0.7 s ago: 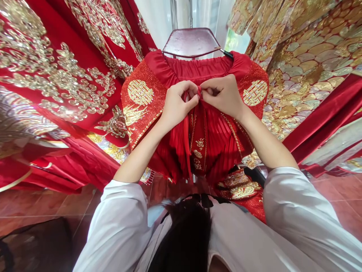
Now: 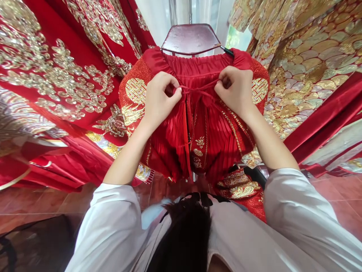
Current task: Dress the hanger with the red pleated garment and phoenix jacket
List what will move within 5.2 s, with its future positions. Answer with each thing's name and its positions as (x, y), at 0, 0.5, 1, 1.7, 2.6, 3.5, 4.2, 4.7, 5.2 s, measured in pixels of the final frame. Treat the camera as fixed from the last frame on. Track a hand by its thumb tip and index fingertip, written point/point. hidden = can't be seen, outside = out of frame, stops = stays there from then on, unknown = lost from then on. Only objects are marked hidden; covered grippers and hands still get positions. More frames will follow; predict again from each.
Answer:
red pleated skirt with gold embroidery: (195, 117) (195, 119) (194, 120) (193, 120) (194, 117) (197, 118) (194, 118) (198, 107) (194, 108)
left hand: (183, 90)/(177, 92) (178, 91)/(179, 90) (167, 72)/(166, 67) (147, 62)/(144, 63) (171, 113)/(162, 105) (136, 71)/(138, 81) (150, 57)/(142, 75) unknown
right hand: (213, 84)/(217, 87) (222, 77)/(225, 82) (228, 64)/(229, 62) (230, 60)/(228, 55) (225, 109)/(235, 86) (273, 59)/(266, 82) (232, 55)/(246, 66) (241, 70)/(250, 53) (239, 173)/(240, 163)

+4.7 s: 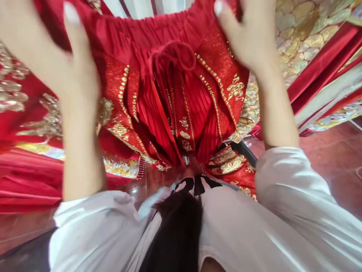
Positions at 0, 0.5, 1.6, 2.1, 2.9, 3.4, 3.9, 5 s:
red jacket with gold phoenixes: (232, 168) (231, 168) (146, 163) (155, 179) (5, 187) hidden (109, 138) (114, 128)
right hand: (221, 23)/outside (226, 151)/(227, 141) (187, 155)/(195, 145) (137, 162)/(155, 142) (3, 28)/(12, 38) (3, 21)/(84, 70) (112, 22)/(124, 51) (118, 65)/(104, 54)

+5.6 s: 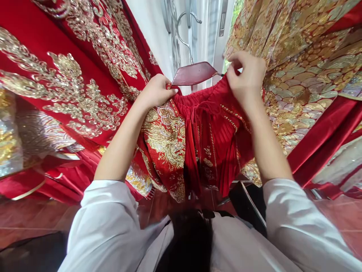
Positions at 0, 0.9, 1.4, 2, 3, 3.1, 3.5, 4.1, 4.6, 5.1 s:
red pleated skirt with gold embroidery: (212, 136) (213, 135) (213, 135) (213, 135) (213, 135) (213, 135) (216, 140) (195, 158) stops
red jacket with gold phoenixes: (163, 144) (168, 136) (164, 135) (168, 131) (160, 117) (160, 117) (168, 115) (184, 122) (191, 125) (190, 127)
dark red hanger with metal hook: (194, 74) (193, 71) (203, 73) (203, 75) (189, 76) stops
left hand: (175, 95)/(168, 93) (192, 77)/(180, 82) (198, 59)/(194, 51) (212, 63)/(214, 65) (222, 56)/(233, 53) (223, 56)/(231, 53) (246, 110)/(260, 97) (212, 142)/(218, 137) (169, 60)/(163, 81) (151, 110)/(147, 105)
right hand: (224, 72)/(221, 77) (201, 86)/(197, 83) (206, 66)/(209, 67) (215, 83)/(216, 86) (257, 80)/(255, 75) (255, 86)/(250, 86) (311, 77)/(313, 72) (225, 160)/(218, 147) (211, 62)/(220, 74) (266, 98)/(250, 110)

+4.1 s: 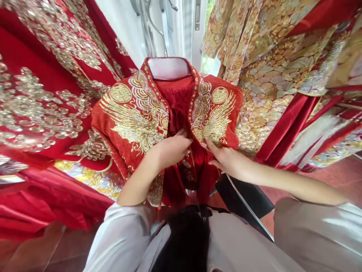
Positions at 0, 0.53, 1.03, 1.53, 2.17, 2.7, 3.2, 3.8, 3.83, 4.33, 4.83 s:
red jacket with gold phoenixes: (167, 121) (175, 124) (174, 127) (177, 122) (178, 127) (177, 124) (176, 124) (181, 123) (181, 123) (178, 125) (180, 127)
left hand: (198, 140)/(204, 135) (143, 48)/(138, 74) (126, 109)/(121, 103) (175, 147)/(155, 134) (188, 158)/(190, 157) (167, 165)/(163, 158) unknown
right hand: (212, 157)/(204, 145) (191, 55)/(201, 69) (245, 95)/(232, 106) (194, 136)/(208, 117) (190, 150)/(186, 142) (192, 153)/(193, 146) (182, 159)/(180, 156) (200, 181)/(202, 180) (200, 181)/(201, 179) (192, 184)/(194, 180) (189, 181)/(192, 180)

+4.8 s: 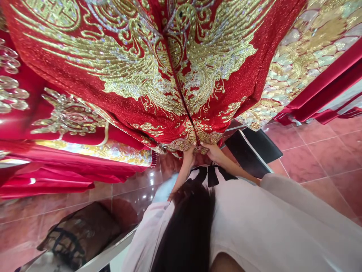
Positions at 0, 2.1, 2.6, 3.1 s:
red jacket with gold phoenixes: (178, 76) (179, 74) (178, 68) (169, 67)
left hand: (196, 142)/(193, 140) (196, 143)/(191, 141) (194, 139)/(190, 138) (194, 143)/(186, 149)
right hand: (199, 143)/(202, 141) (193, 141)/(196, 143) (185, 119)/(187, 121) (179, 31)/(182, 46)

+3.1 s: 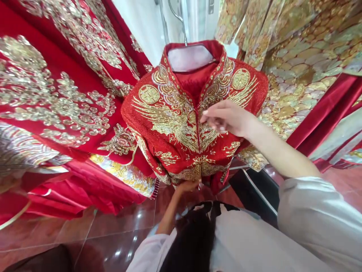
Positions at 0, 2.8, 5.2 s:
red pleated skirt with gold embroidery: (194, 82) (194, 82) (206, 139)
red jacket with gold phoenixes: (193, 121) (195, 120) (297, 163)
left hand: (201, 175)/(193, 180) (142, 88)/(140, 93) (146, 121)/(150, 111)

